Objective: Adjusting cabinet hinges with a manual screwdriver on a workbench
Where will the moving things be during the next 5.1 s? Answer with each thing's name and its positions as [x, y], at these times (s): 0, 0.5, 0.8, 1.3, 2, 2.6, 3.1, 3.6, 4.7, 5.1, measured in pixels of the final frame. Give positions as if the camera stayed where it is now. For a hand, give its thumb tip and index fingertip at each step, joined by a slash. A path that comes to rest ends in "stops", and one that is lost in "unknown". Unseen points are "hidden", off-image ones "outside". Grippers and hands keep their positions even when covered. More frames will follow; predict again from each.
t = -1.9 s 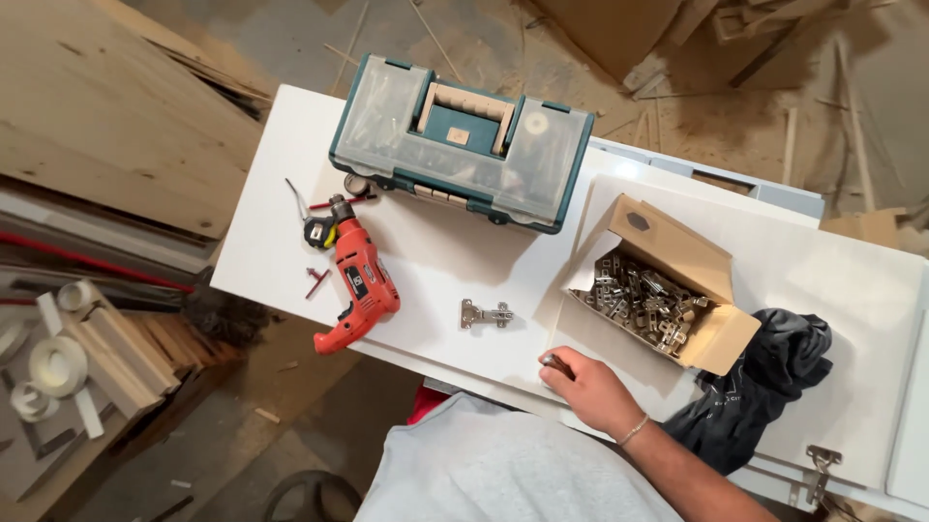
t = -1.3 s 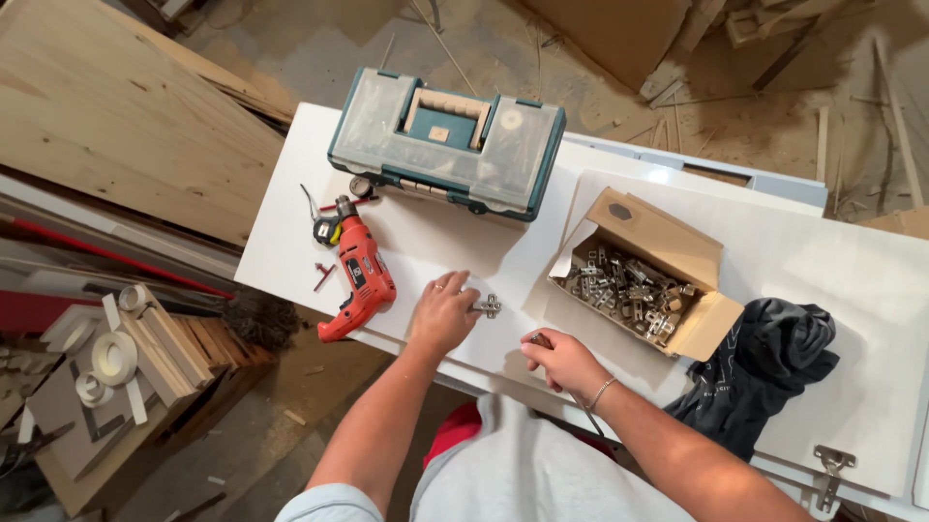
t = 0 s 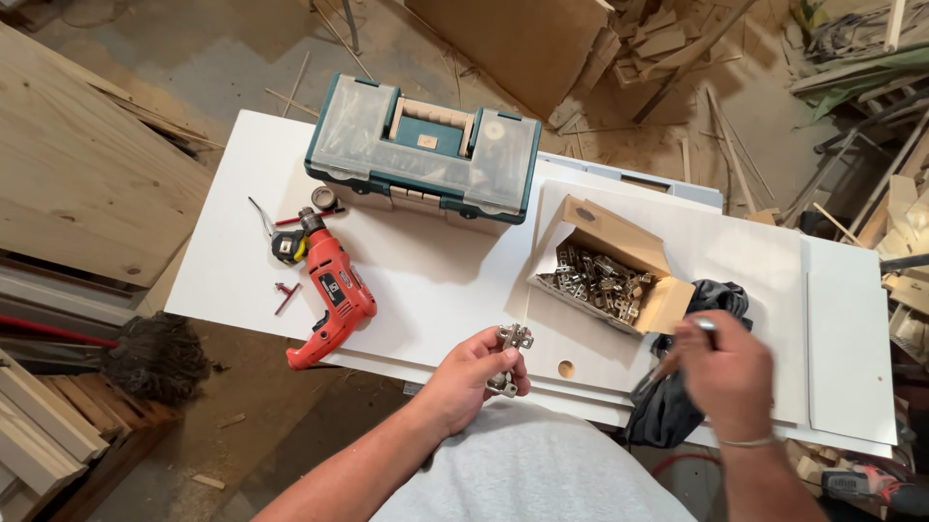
brown-handled screwdriver: [672, 360] [602, 371] [587, 377] [586, 379] [589, 379] [584, 372] stops
metal cabinet hinge: [508, 360] [499, 345] [498, 342] [499, 338] [496, 333] stops
left hand: [515, 354]/[518, 356] [495, 324]/[516, 315] [492, 322]/[510, 310] [499, 330]/[510, 310] [508, 337]/[507, 306] stops
right hand: [683, 330]/[680, 332] [628, 410]/[622, 381] [614, 416]/[615, 387] [611, 418]/[614, 389] [620, 415]/[622, 383] [620, 424]/[639, 383] [626, 416]/[649, 391] [623, 412]/[650, 372] [622, 407]/[643, 380] [617, 410]/[640, 378]

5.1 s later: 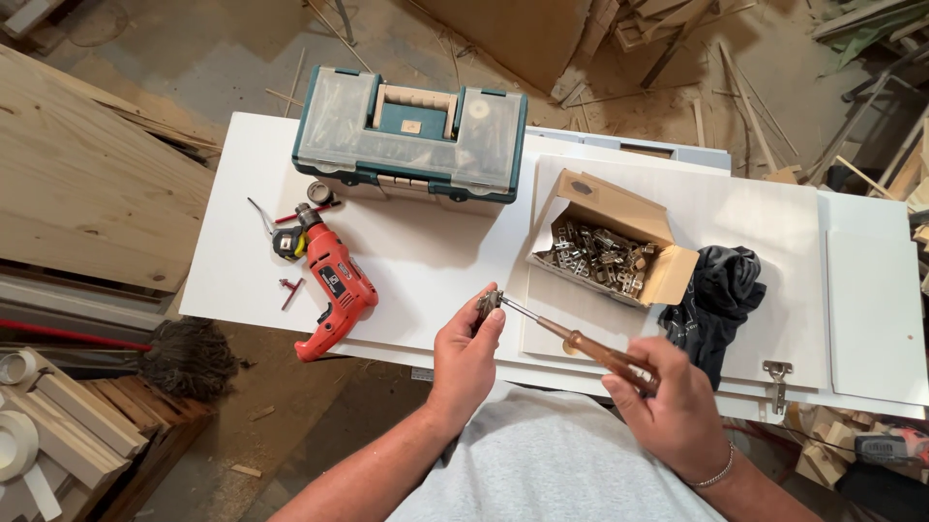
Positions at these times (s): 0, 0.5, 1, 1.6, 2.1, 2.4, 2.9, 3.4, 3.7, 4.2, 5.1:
brown-handled screwdriver: [579, 341] [580, 342] [578, 352] [571, 346] [566, 355] [568, 355] [571, 351] [577, 353] [573, 355] [577, 354] [569, 343]
metal cabinet hinge: [486, 309] [493, 312] [491, 321] [484, 323] [461, 338] [463, 342] [464, 336] [472, 348] [471, 347] [470, 339] [460, 336]
left hand: [497, 313]/[494, 287] [506, 315]/[502, 282] [500, 325]/[499, 296] [485, 319]/[493, 298] [444, 305]/[481, 310] [453, 307]/[470, 323] [444, 306]/[485, 301] [465, 303]/[489, 326] [465, 300]/[493, 328] [463, 292]/[489, 322] [450, 287]/[478, 315]
right hand: [612, 383]/[634, 349] [599, 373]/[597, 338] [592, 370]/[583, 345] [592, 363]/[584, 341] [603, 381]/[598, 359] [606, 376]/[600, 355] [611, 365]/[604, 349] [612, 357]/[592, 354] [603, 381]/[599, 350] [623, 371]/[605, 346] [620, 362]/[609, 347]

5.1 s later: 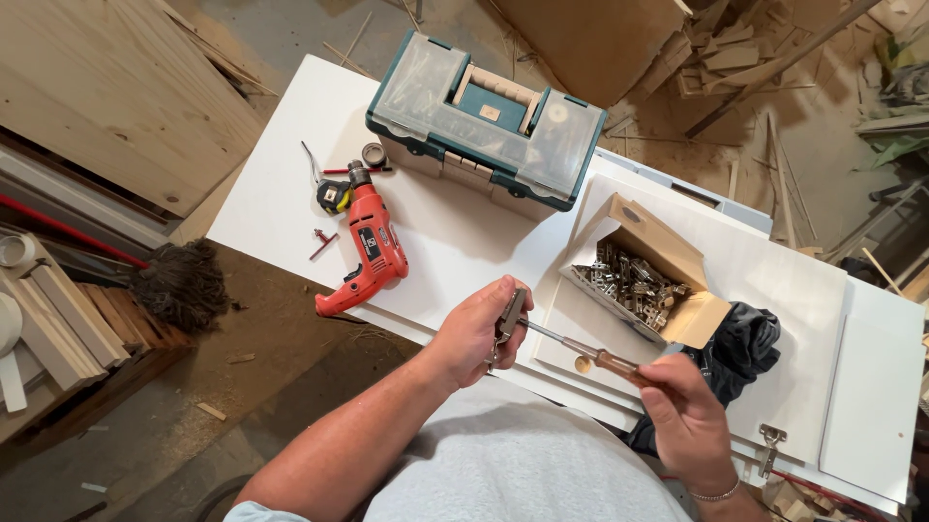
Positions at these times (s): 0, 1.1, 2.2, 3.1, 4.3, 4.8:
brown-handled screwdriver: [604, 358] [598, 371] [608, 371] [599, 398] [658, 405] [761, 454]
metal cabinet hinge: [507, 325] [507, 322] [508, 339] [510, 372] [479, 288] [471, 284]
left hand: [509, 275]/[528, 309] [509, 274]/[528, 312] [526, 306]/[546, 328] [522, 341]/[534, 370] [500, 254]/[493, 263] [484, 261]/[478, 258]
right hand: [651, 388]/[645, 372] [620, 408]/[625, 377] [638, 401]/[634, 386] [617, 424]/[611, 393] [655, 428]/[658, 425] [766, 450]/[784, 457]

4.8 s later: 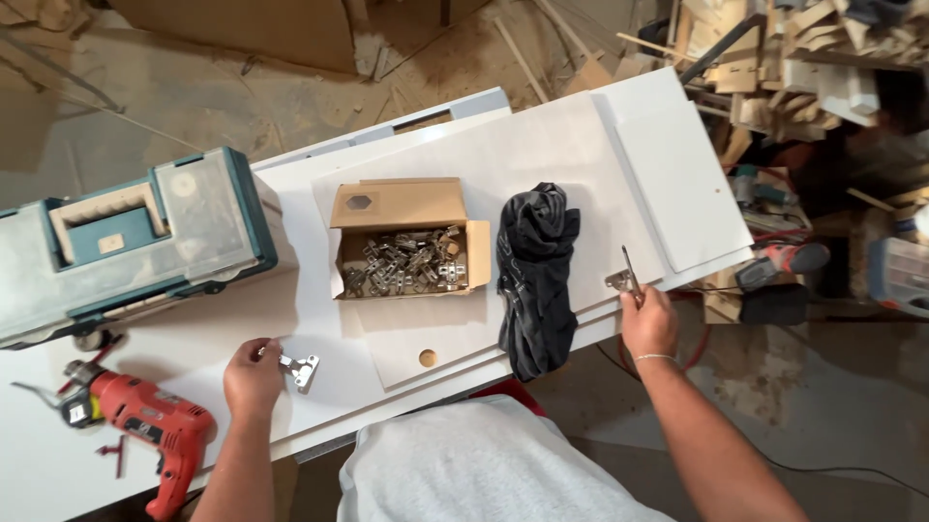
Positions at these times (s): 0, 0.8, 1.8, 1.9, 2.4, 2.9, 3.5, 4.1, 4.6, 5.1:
brown-handled screwdriver: [636, 287] [547, 313] [434, 317] [431, 317] [416, 326] stops
metal cabinet hinge: [621, 286] [526, 304] [368, 370] [363, 364] [362, 379] [338, 400] [330, 416] [329, 420] [340, 420] [337, 422]
small metal hinge mounting plate: hidden hidden hidden hidden hidden hidden hidden hidden [375, 359] [371, 382]
left hand: [277, 345]/[273, 343] [406, 340]/[417, 350] [365, 369]/[357, 374] [363, 375]/[351, 364] [363, 400]/[353, 367] [340, 425]/[329, 389] [312, 424]/[324, 400] [328, 425]/[330, 405] [342, 426]/[345, 410] [340, 436]/[345, 418]
right hand: [624, 293]/[639, 289] [548, 320]/[548, 310] [453, 323]/[435, 315] [447, 330]/[433, 323] [370, 292]/[374, 290] [377, 284]/[373, 285] [383, 283]/[386, 280] [398, 275]/[397, 267] [375, 349]/[373, 346] [370, 378]/[367, 366]

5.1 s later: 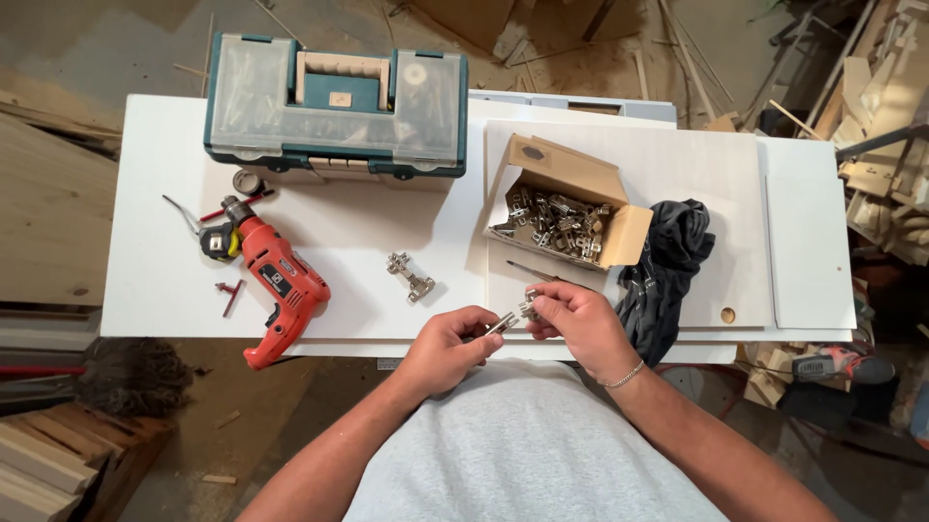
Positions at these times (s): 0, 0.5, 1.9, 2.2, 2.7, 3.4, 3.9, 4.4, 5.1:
brown-handled screwdriver: [553, 280] [553, 280] [553, 280] [553, 280] [553, 280] [553, 280] [551, 279] [530, 295] [516, 322]
metal cabinet hinge: [495, 329] [495, 334] [488, 354] [486, 366] [487, 370] [490, 350] [469, 345] [448, 332] [431, 323]
small metal hinge mounting plate: [530, 307] [518, 328] [512, 347] [506, 366] [504, 369] [507, 332] [477, 318] [447, 306] [432, 298]
left hand: [500, 341]/[504, 329] [490, 341]/[496, 328] [487, 367]/[487, 353] [487, 379]/[486, 362] [487, 386]/[491, 368] [492, 354]/[502, 341] [472, 335]/[484, 325] [451, 328]/[457, 306] [422, 305]/[431, 318]
right hand: [535, 302]/[527, 292] [526, 328]/[518, 317] [529, 335]/[496, 330] [519, 360]/[490, 341] [514, 371]/[488, 351] [532, 324]/[508, 315] [552, 295]/[561, 282] [554, 302]/[556, 287] [559, 348]/[565, 322]

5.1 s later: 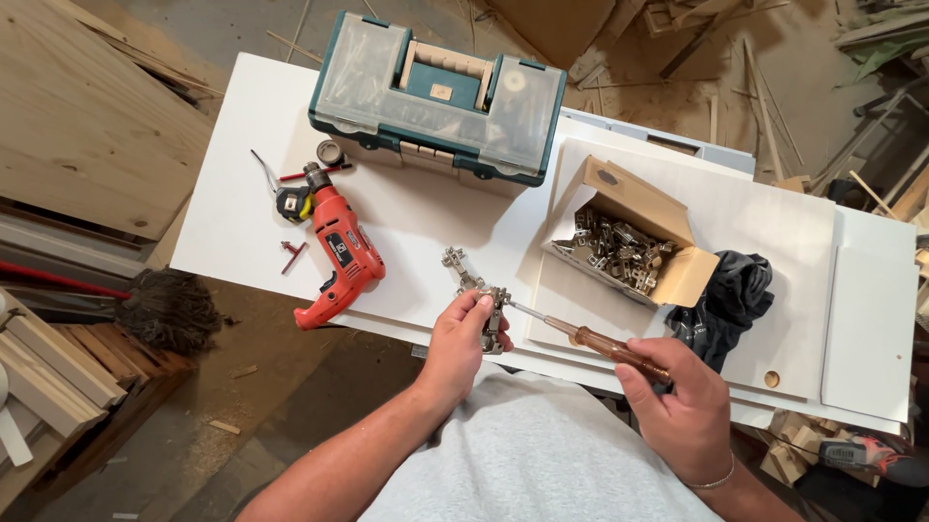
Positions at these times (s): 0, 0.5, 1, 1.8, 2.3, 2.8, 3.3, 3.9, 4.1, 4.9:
brown-handled screwdriver: [584, 335] [584, 331] [576, 332] [583, 317] [577, 301] [565, 309] [570, 306] [566, 306] stops
metal cabinet hinge: [493, 319] [500, 315] [501, 306] [502, 296] [498, 291] [482, 289] [480, 286] stops
small metal hinge mounting plate: [499, 296] [504, 292] [504, 286] [504, 276] [499, 272] [481, 268] stops
left hand: [488, 300]/[495, 315] [495, 294]/[501, 309] [494, 290]/[505, 299] [493, 283]/[505, 293] [489, 280]/[499, 295] [472, 277]/[484, 283] stops
right hand: [623, 370]/[634, 345] [618, 372]/[634, 349] [601, 376]/[606, 358] [614, 365]/[646, 341] [607, 341]/[640, 307] [604, 351]/[631, 321] [609, 345]/[627, 325] [602, 343]/[624, 318] [615, 330]/[626, 311] [601, 335]/[622, 306]

